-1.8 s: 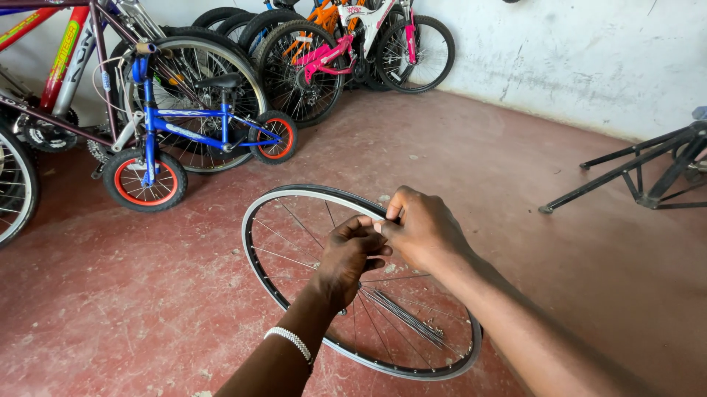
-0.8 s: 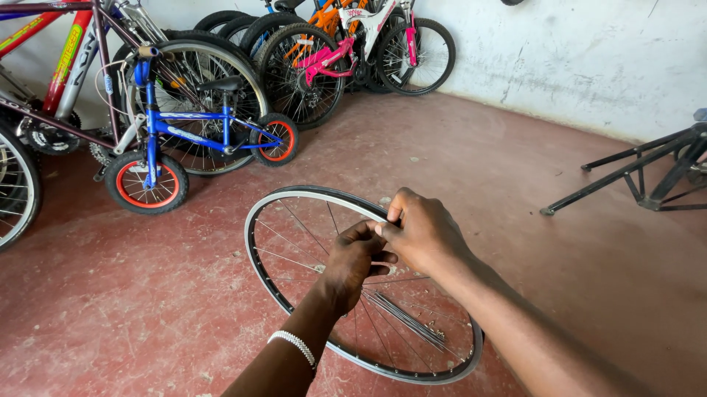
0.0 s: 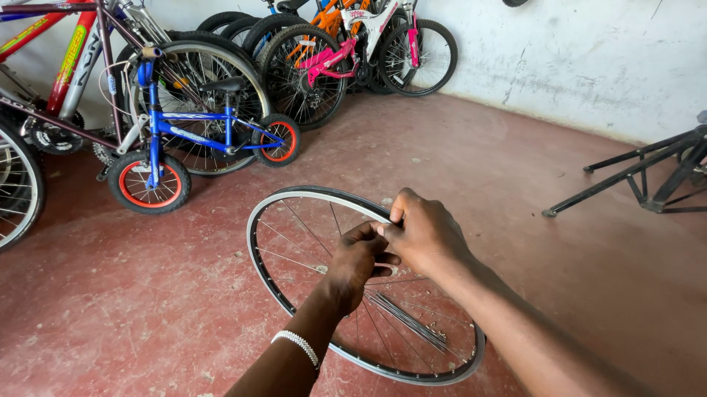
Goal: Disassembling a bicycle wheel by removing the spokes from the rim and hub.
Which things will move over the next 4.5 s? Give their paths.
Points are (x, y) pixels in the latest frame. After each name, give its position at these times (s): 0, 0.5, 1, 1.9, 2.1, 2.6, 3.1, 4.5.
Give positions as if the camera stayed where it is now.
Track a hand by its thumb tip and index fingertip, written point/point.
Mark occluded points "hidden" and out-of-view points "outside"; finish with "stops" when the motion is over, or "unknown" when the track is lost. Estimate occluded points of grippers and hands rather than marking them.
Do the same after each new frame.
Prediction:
bicycle wheel with silver and black rim, no tire: (365, 285) (364, 285) (363, 285) (363, 285) (363, 285) (362, 285) (361, 285) (322, 275)
left hand: (386, 233)/(394, 234) (384, 236)/(393, 235) (386, 233)/(395, 235) (384, 231)/(392, 236) (383, 232)/(391, 236) (384, 232)/(391, 232) (385, 240)/(385, 226) (294, 185)/(307, 189)
right hand: (391, 233)/(397, 223) (388, 232)/(396, 224) (388, 232)/(395, 222) (388, 232)/(395, 223) (385, 231)/(394, 223) (389, 232)/(395, 222) (389, 231)/(396, 222) (415, 249)/(418, 237)

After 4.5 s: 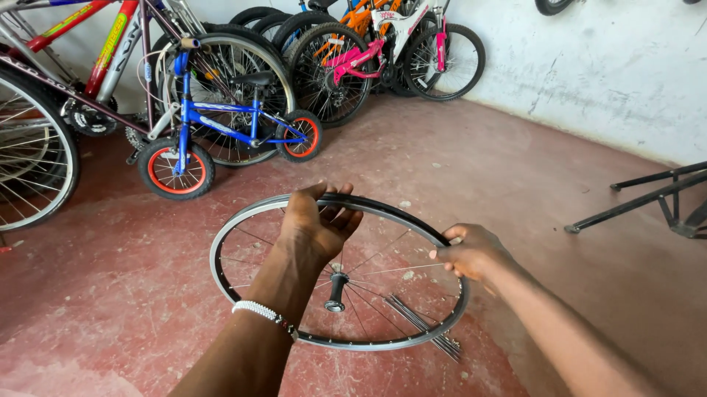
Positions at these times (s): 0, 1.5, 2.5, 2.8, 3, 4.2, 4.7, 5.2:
bicycle wheel with silver and black rim, no tire: (339, 273) (353, 293) (392, 311) (392, 311) (392, 310) (390, 304) (396, 303) (400, 305)
left hand: (319, 183)/(331, 187) (340, 166)/(366, 179) (381, 225)/(379, 225) (374, 226)/(383, 229) (377, 231)/(373, 221) (328, 219)/(321, 226) (332, 219)/(340, 218) (343, 221)/(340, 223)
right hand: (434, 255)/(437, 244) (381, 252)/(398, 270) (399, 246)/(412, 254) (399, 247)/(414, 256) (398, 246)/(412, 255) (416, 250)/(414, 244) (425, 245)/(433, 250) (428, 246)/(441, 249)

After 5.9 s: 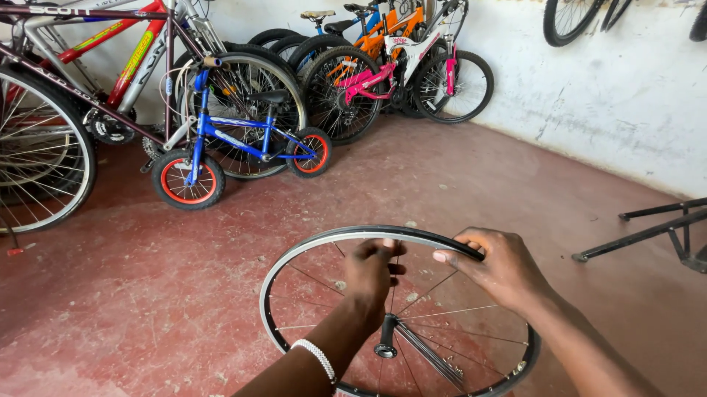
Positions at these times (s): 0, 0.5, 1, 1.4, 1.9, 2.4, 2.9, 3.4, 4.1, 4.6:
bicycle wheel with silver and black rim, no tire: (395, 318) (399, 315) (396, 314) (374, 303) (372, 303) (373, 304) (373, 303) (381, 301) (384, 302) (388, 305)
left hand: (392, 242)/(398, 246) (341, 238)/(338, 242) (379, 239)/(382, 239) (411, 253)/(395, 248) (408, 246)/(411, 248) (410, 250)/(410, 248) (413, 251)/(406, 248) (380, 241)/(381, 250) (360, 228)/(359, 228) (377, 235)/(369, 232)
right hand: (444, 258)/(449, 253) (446, 259)/(449, 254) (461, 268)/(462, 252) (454, 273)/(448, 256) (455, 270)/(450, 256) (454, 270)/(450, 256) (451, 270)/(448, 256) (456, 268)/(449, 256) (465, 271)/(457, 256) (455, 264)/(451, 245)

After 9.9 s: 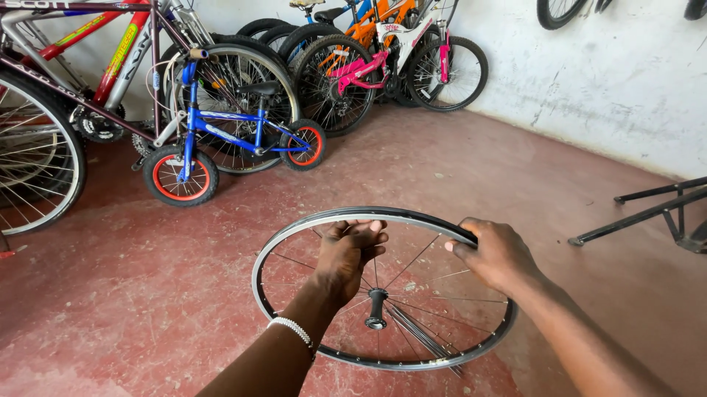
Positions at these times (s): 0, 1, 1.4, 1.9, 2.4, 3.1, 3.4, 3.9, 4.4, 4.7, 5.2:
left hand: (378, 225)/(365, 223) (371, 222)/(373, 225) (353, 222)/(349, 221) (324, 222)/(313, 227) (323, 226)/(315, 226) (364, 221)/(358, 221) (364, 221)/(364, 222) (370, 224)/(360, 224) (374, 229)/(366, 222) (379, 228)/(370, 227) (373, 224)/(379, 226)
right hand: (458, 250)/(459, 247) (459, 253)/(460, 248) (458, 253)/(460, 250) (457, 251)/(455, 248) (465, 254)/(461, 253) (452, 247)/(448, 232) (456, 250)/(453, 241) (459, 250)/(458, 246) stops

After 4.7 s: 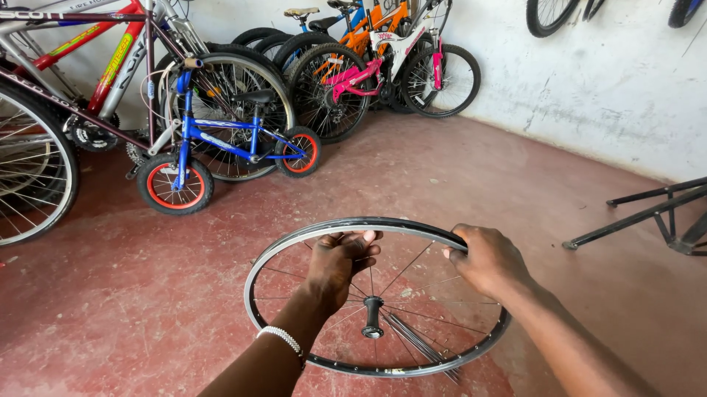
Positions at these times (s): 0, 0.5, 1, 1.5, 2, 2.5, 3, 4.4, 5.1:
left hand: (373, 235)/(365, 234) (368, 231)/(373, 232) (348, 223)/(347, 228) (322, 226)/(327, 223) (323, 228)/(311, 226) (337, 231)/(328, 237) (385, 237)/(377, 239) (391, 237)/(390, 241) (385, 238)/(391, 241)
right hand: (454, 256)/(455, 254) (453, 257)/(456, 255) (454, 253)/(454, 252) (456, 253)/(450, 253) (456, 255)/(452, 251) (444, 251)/(437, 228) (452, 254)/(441, 239) stops

